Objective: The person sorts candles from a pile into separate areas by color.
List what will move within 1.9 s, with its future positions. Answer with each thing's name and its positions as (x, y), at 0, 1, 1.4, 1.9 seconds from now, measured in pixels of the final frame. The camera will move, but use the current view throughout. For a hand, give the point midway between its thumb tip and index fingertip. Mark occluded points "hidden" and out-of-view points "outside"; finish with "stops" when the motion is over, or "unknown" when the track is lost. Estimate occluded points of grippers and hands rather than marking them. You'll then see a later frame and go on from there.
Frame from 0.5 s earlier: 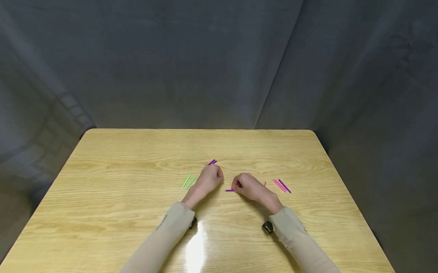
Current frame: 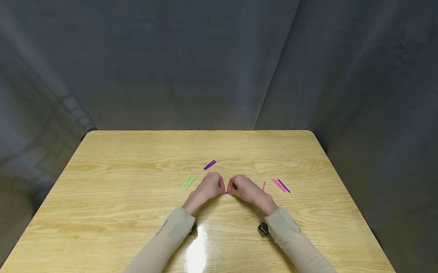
purple candle: (227, 193) (228, 191) (224, 182) hidden
left hand: (224, 193) (222, 195) (215, 185) unknown
right hand: (232, 193) (243, 190) (270, 183) unknown

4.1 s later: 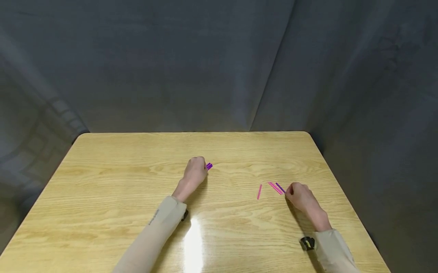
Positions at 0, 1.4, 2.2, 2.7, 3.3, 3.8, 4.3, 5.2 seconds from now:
purple candle: (282, 189) (237, 190) (224, 200) (223, 202) (224, 202) (223, 198) (219, 187) (210, 172)
left hand: (207, 173) (218, 192) (220, 200) (214, 202) (214, 203) (215, 201) (212, 191) (205, 176)
right hand: (293, 197) (249, 195) (235, 200) (233, 202) (233, 202) (239, 198) (252, 194) (264, 196)

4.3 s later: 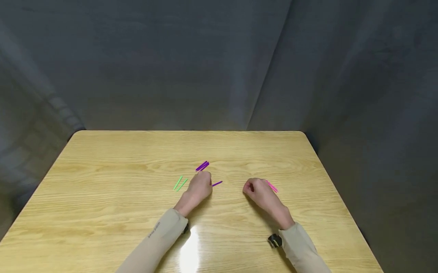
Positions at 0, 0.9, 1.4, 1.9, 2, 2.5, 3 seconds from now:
purple candle: (216, 184) (208, 170) stops
left hand: (209, 188) (202, 174) (202, 173) (201, 172) (201, 172) (195, 173) unknown
right hand: (248, 192) (260, 194) stops

